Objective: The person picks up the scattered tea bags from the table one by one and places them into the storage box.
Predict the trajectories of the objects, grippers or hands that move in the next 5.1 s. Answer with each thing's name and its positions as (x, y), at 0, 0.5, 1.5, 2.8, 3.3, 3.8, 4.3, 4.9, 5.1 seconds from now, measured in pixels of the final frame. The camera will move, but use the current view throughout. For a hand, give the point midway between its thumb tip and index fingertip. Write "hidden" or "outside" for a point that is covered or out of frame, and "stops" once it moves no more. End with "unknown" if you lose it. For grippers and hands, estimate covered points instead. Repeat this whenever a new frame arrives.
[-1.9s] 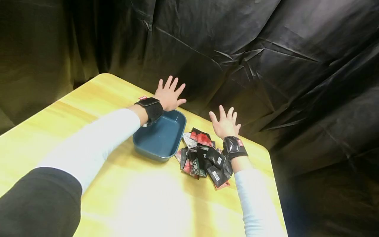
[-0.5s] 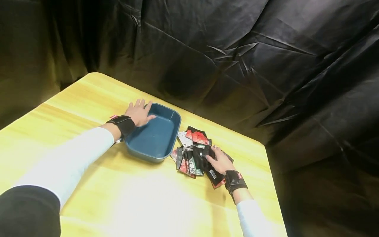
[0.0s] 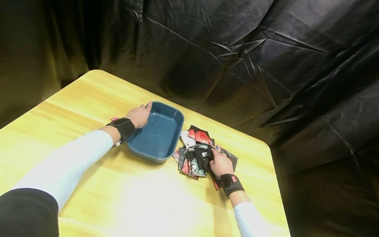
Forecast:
black tea bag with barcode: (210, 153) (198, 133) (160, 137) (160, 137) (160, 137) (160, 137) (160, 137) hidden hidden
black tea bag with barcode: (230, 159) (230, 159) (230, 159) (225, 156) (214, 136) (177, 123) (162, 122) (159, 136) (159, 136)
right hand: (208, 155) (196, 136) (183, 135) (225, 158) (214, 140) (179, 126) (163, 125) (213, 135) (221, 144)

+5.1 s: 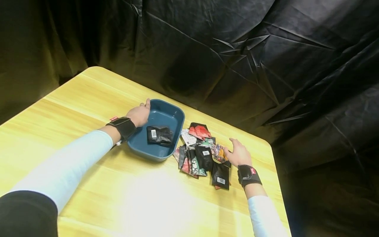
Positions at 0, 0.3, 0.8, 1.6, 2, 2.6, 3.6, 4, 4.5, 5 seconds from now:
floral tea bag with orange label: (220, 153) (221, 154) (220, 154) (179, 123) (168, 122) (152, 131) stops
black tea bag with barcode: (204, 156) (204, 156) (204, 156) hidden hidden hidden (204, 155) (204, 153) (203, 154) (191, 131)
right hand: (222, 144) (216, 153) (219, 156) (179, 126) (169, 124) (160, 128) (200, 156) (202, 156) (202, 158) (189, 132)

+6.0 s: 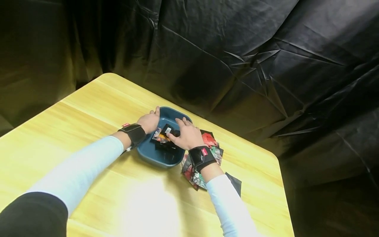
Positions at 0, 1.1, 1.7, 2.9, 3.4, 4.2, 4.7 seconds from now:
black tea bag with barcode: (235, 184) (230, 184) (230, 180) (180, 124) (174, 138) stops
right hand: (168, 126) (224, 172) (226, 184) (178, 128) (173, 132) (218, 165) (225, 188)

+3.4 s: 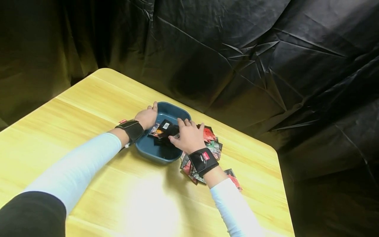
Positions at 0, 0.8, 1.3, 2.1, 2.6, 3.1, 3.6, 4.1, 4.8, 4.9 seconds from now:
tea bag with red print: (233, 180) (233, 180) (231, 178) (186, 132) (178, 131) (167, 149) stops
black tea bag with barcode: (209, 163) (209, 163) (209, 163) (209, 163) (209, 163) (207, 162) (206, 161) (206, 164) (195, 126) (192, 125)
right hand: (171, 128) (217, 160) (224, 184) (184, 135) (170, 133) (179, 136) (202, 160) (205, 167) (194, 130) (191, 128)

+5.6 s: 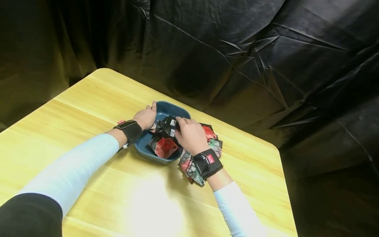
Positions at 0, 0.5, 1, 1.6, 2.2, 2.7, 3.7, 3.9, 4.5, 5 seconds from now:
black tea bag with barcode: (173, 125) (168, 139) (168, 139) (168, 139) (168, 139) hidden hidden hidden hidden hidden
floral tea bag with green label: (194, 172) (194, 172) (199, 168) (201, 135) (186, 122) (167, 130) stops
floral tea bag with orange label: hidden hidden hidden (196, 169) (196, 169) (196, 169) (198, 142) (186, 135) (176, 130) (165, 144)
right hand: (171, 125) (189, 149) (194, 167) (200, 136) (185, 123) (180, 135) (195, 143) (185, 135) (174, 131) (164, 137)

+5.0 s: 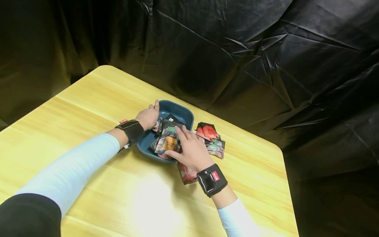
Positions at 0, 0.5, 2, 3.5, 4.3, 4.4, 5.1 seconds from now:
floral tea bag with red label: (188, 174) (187, 170) (176, 129) (167, 145) stops
dark tea bag with pale yellow label: hidden hidden hidden (199, 136) (176, 112) (171, 121) (172, 126)
right hand: (167, 138) (185, 160) (172, 131) (198, 139) (172, 116) (167, 119) (186, 156)

